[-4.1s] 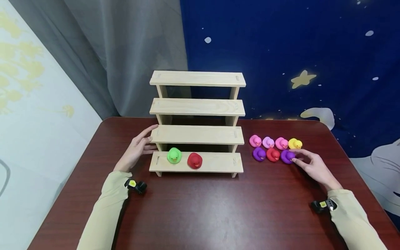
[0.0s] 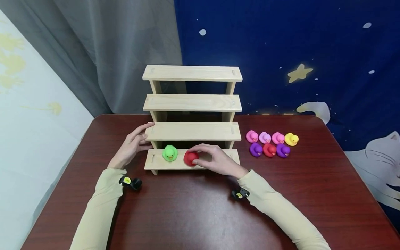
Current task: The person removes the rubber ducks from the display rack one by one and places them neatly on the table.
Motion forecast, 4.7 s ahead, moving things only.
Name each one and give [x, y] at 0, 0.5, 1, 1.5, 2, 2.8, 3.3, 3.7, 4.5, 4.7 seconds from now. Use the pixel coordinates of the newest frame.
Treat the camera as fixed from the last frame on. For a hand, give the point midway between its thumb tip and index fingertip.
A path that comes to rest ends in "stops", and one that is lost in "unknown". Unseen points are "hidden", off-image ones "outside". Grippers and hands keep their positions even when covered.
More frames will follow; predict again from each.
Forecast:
red rubber duck: [191, 158] [192, 158] [203, 158] [217, 157] [227, 157] [253, 157] [270, 154] [282, 152] [299, 150] [301, 151]
right hand: [187, 157] [189, 158] [200, 158] [214, 157] [227, 157] [252, 157] [269, 154] [283, 152] [300, 149] [302, 149]

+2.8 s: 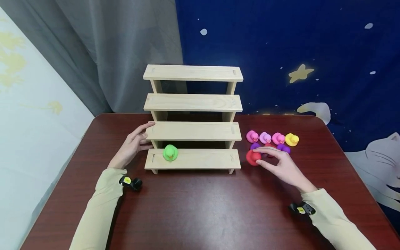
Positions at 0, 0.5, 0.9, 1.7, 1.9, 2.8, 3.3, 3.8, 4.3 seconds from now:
red rubber duck: [254, 158] [270, 154] [283, 152] [300, 151] [301, 151] [296, 153] stops
right hand: [253, 157] [269, 154] [283, 152] [301, 150] [302, 150] [296, 151] [300, 149] [293, 139] [268, 137]

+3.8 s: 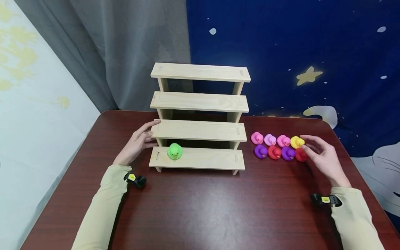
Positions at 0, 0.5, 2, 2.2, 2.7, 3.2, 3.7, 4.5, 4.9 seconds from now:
green rubber duck: [175, 151] [175, 151] [175, 151] [175, 151] [175, 151] [175, 151] [174, 153] [182, 156] [189, 156]
right hand: [299, 142] [273, 139] [212, 154] [203, 156] [187, 154] [176, 151] [168, 152] [176, 154] [184, 153]

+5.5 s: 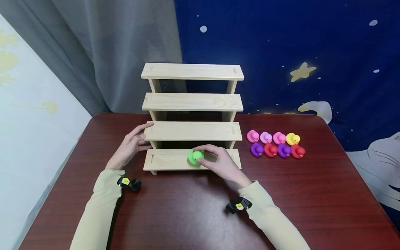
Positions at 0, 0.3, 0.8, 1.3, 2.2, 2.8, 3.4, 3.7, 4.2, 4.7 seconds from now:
green rubber duck: [196, 157] [203, 156] [215, 153] [224, 152] [241, 153] [252, 155] [256, 162] [258, 163] stops
right hand: [191, 156] [199, 155] [211, 151] [221, 151] [240, 152] [250, 154] [254, 160] [256, 162] [257, 164] [259, 164]

